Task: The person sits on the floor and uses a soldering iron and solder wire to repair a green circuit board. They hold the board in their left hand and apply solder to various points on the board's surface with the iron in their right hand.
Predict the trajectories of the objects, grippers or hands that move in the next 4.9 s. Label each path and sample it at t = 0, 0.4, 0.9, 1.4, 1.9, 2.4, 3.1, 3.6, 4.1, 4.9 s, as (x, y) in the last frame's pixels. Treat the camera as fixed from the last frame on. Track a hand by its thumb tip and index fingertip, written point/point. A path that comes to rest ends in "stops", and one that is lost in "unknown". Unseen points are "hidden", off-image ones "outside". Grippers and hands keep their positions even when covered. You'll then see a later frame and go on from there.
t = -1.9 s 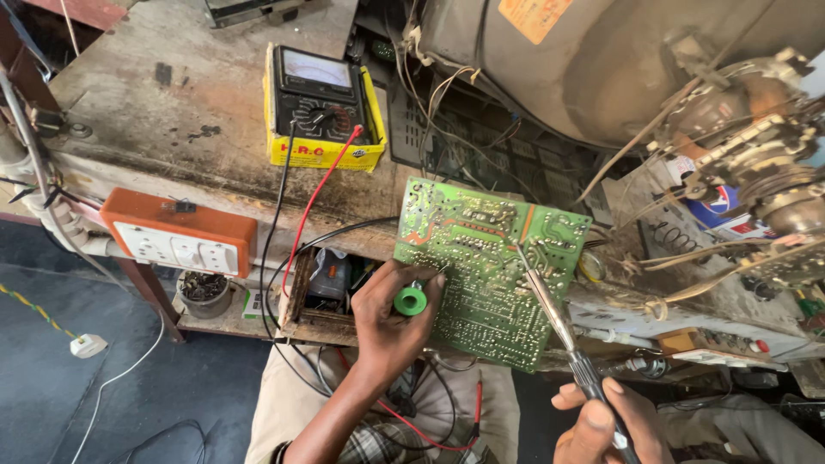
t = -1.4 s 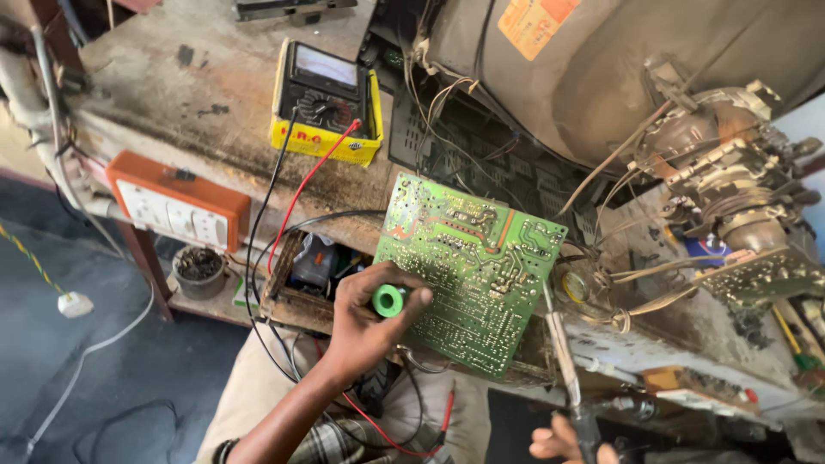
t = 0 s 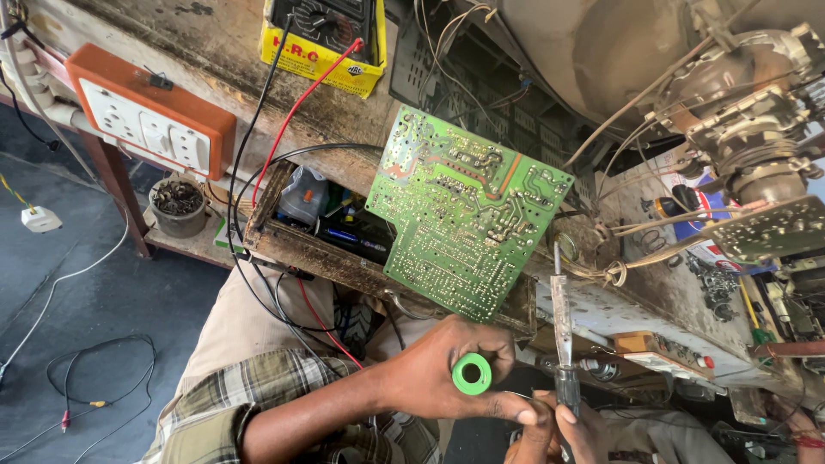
soldering iron with black handle: (566, 365) (577, 361) (582, 356) (573, 348) (597, 352) (591, 337) (522, 318) stops
green spool of solder wire: (472, 374) (478, 374) (467, 360) (466, 341) (423, 293) (384, 265) (385, 256) stops
left hand: (520, 420)/(488, 388) (515, 413)/(505, 388) (514, 392)/(505, 373) (513, 363)/(509, 353) (469, 285)/(458, 290) (423, 240)/(405, 249) (423, 233)/(412, 240) (431, 233)/(418, 240) stops
right hand: (552, 414)/(555, 396) (567, 411)/(557, 392) (579, 402)/(562, 387) (552, 396)/(587, 389) (605, 403)/(576, 380) (606, 400)/(616, 372) (533, 366)/(554, 344) (525, 361)/(547, 339) stops

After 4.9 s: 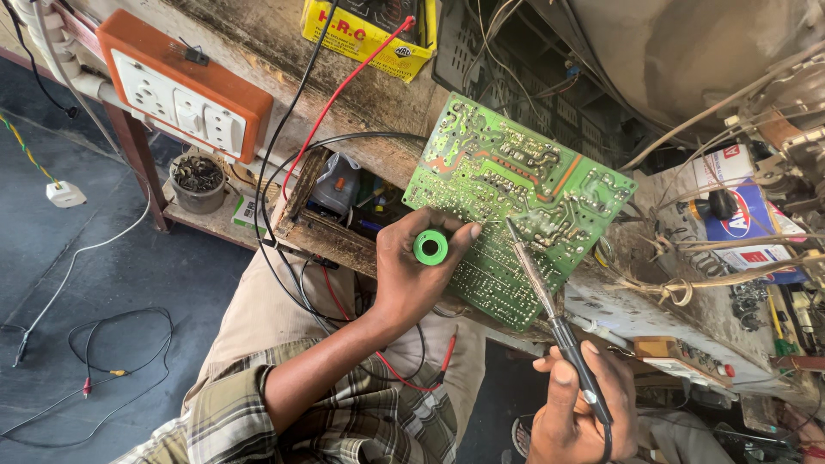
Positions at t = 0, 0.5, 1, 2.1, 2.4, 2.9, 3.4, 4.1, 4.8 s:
soldering iron with black handle: (556, 320) (558, 318) (557, 316) (557, 317) (556, 316) (557, 317) (552, 319) (587, 330) (604, 334)
right hand: (565, 364)/(589, 345) (568, 365)/(593, 346) (564, 363)/(588, 344) (565, 361)/(587, 342) (565, 361)/(587, 341) (566, 365)/(589, 344) (565, 366)/(585, 345) (607, 383)/(627, 363) (622, 391)/(649, 361)

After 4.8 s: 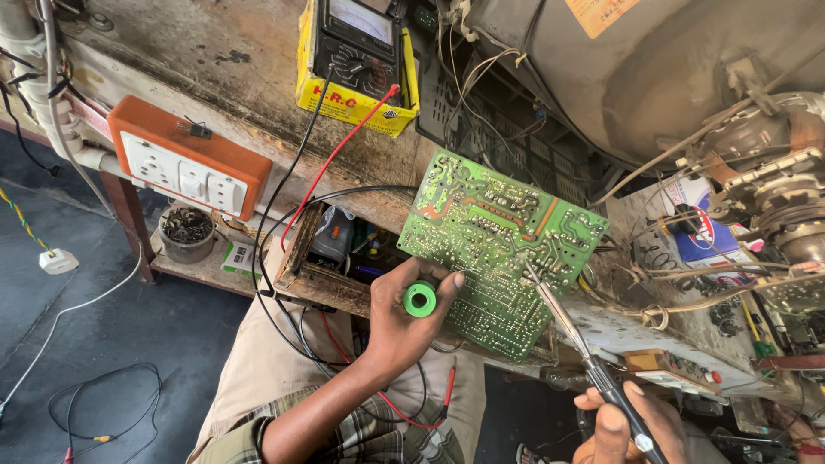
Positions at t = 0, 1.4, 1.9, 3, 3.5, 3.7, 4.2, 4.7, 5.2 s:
soldering iron with black handle: (589, 358) (565, 354) (565, 349) (569, 348) (566, 348) (559, 347) (544, 347) stops
green spool of solder wire: (419, 300) (419, 305) (427, 317) (431, 316) (427, 310) stops
right hand: (612, 413)/(633, 381) (590, 404)/(605, 374) (591, 398)/(609, 369) (600, 401)/(618, 368) (598, 399)/(608, 362) (589, 398)/(601, 363) (576, 391)/(584, 365) stops

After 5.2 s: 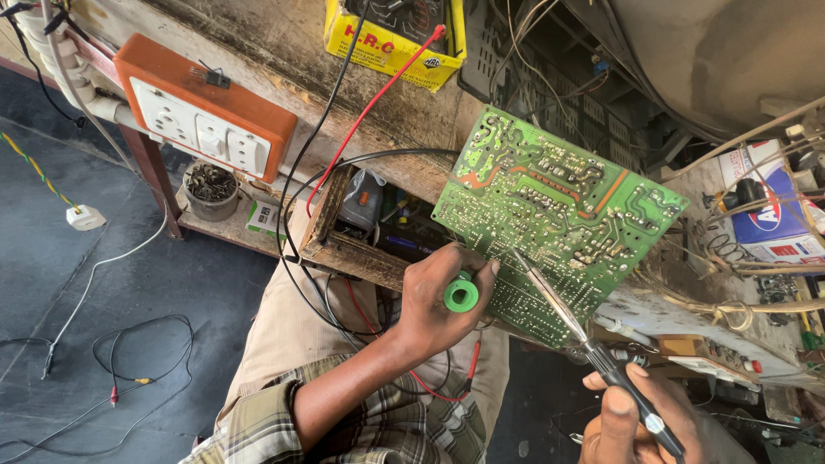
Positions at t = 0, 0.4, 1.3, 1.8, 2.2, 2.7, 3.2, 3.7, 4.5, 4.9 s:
soldering iron with black handle: (589, 344) (584, 344) (580, 350) (585, 352) (581, 350) (590, 358) (626, 371) (699, 399) outside outside
green spool of solder wire: (460, 295) (462, 295) (461, 297) (461, 297) (461, 298) (459, 294) (459, 289) (449, 286) (481, 270) (614, 286)
left hand: (495, 266)/(478, 272) (496, 267)/(478, 272) (496, 268)/(478, 271) (496, 267)/(477, 272) (497, 268)/(481, 272) (496, 264)/(483, 268) (499, 263)/(484, 270) (493, 264)/(478, 269) (540, 256)/(517, 259) (690, 282)/(645, 288)
right hand: (621, 395)/(633, 366) (616, 396)/(633, 370) (601, 398)/(622, 375) (608, 400)/(631, 377) (603, 398)/(623, 375) (611, 394)/(629, 374) (648, 407)/(672, 386) (724, 437)/(749, 416) outside outside

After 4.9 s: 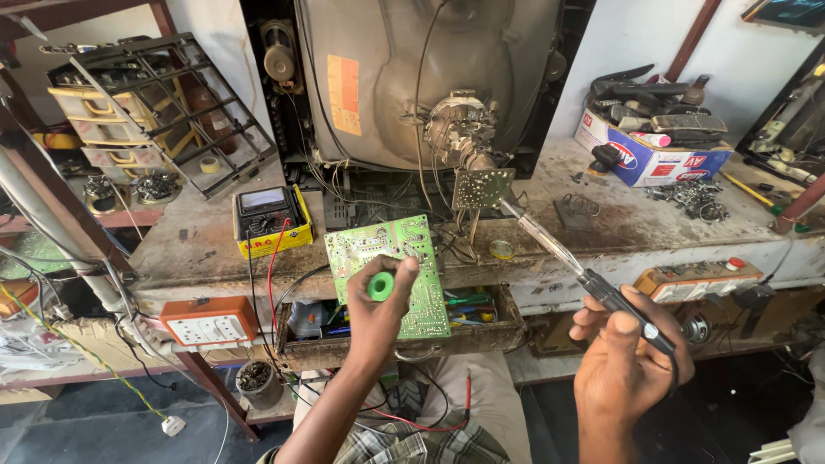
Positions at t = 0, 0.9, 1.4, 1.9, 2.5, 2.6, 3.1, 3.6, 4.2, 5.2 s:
soldering iron with black handle: (584, 276) (554, 282) (567, 278) (544, 279) (547, 279) (548, 279) (543, 278) (542, 277) (545, 278) (556, 280)
green spool of solder wire: (380, 286) (474, 325) (435, 265) (426, 228) (432, 228) stops
left hand: (413, 263)/(410, 278) (523, 333)/(517, 323) (479, 264)/(468, 264) (457, 208)/(450, 217) (463, 210)/(455, 216) (463, 209)/(457, 216) (463, 210)/(456, 216) (461, 210)/(454, 216) (463, 208)/(456, 214) (468, 209)/(462, 215)
right hand: (621, 323)/(627, 299) (539, 329)/(564, 317) (571, 343)/(581, 308) (580, 341)/(579, 292) (585, 341)/(581, 294) (585, 340)/(581, 293) (581, 339)/(577, 293) (579, 338)/(575, 292) (583, 340)/(578, 292) (593, 343)/(588, 295)

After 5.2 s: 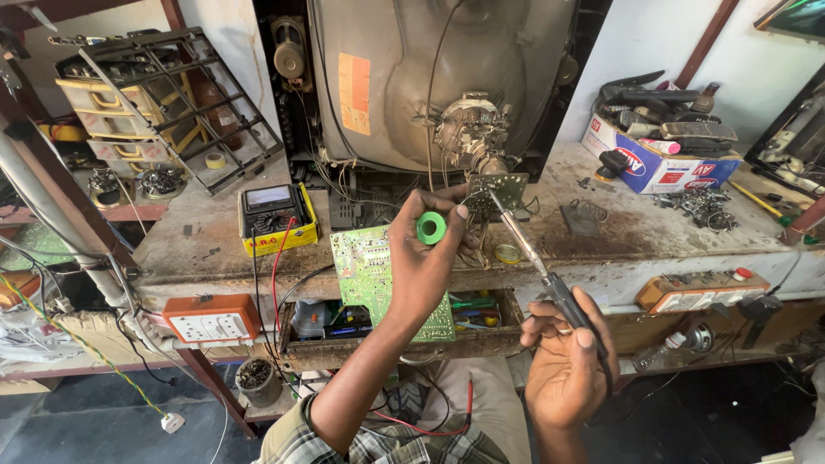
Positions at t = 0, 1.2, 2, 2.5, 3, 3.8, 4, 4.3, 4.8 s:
soldering iron with black handle: (548, 276) (543, 274) (547, 276) (548, 277) (548, 279) (568, 281) (570, 279) stops
green spool of solder wire: (431, 228) (434, 226) (435, 222) (436, 223) (434, 224) (431, 228) (432, 228) (430, 227) (415, 246)
left hand: (461, 208)/(455, 214) (467, 207)/(459, 214) (474, 217)/(468, 218) (474, 217)/(467, 222) (473, 219)/(467, 223) (470, 221)/(463, 226) (469, 220)/(462, 225) (466, 219)/(462, 224) (449, 235)/(445, 241)
right hand: (587, 336)/(580, 290) (582, 331)/(574, 287) (586, 335)/(579, 290) (587, 337)/(581, 292) (588, 339)/(582, 293) (609, 341)/(598, 295) (614, 339)/(601, 293) stops

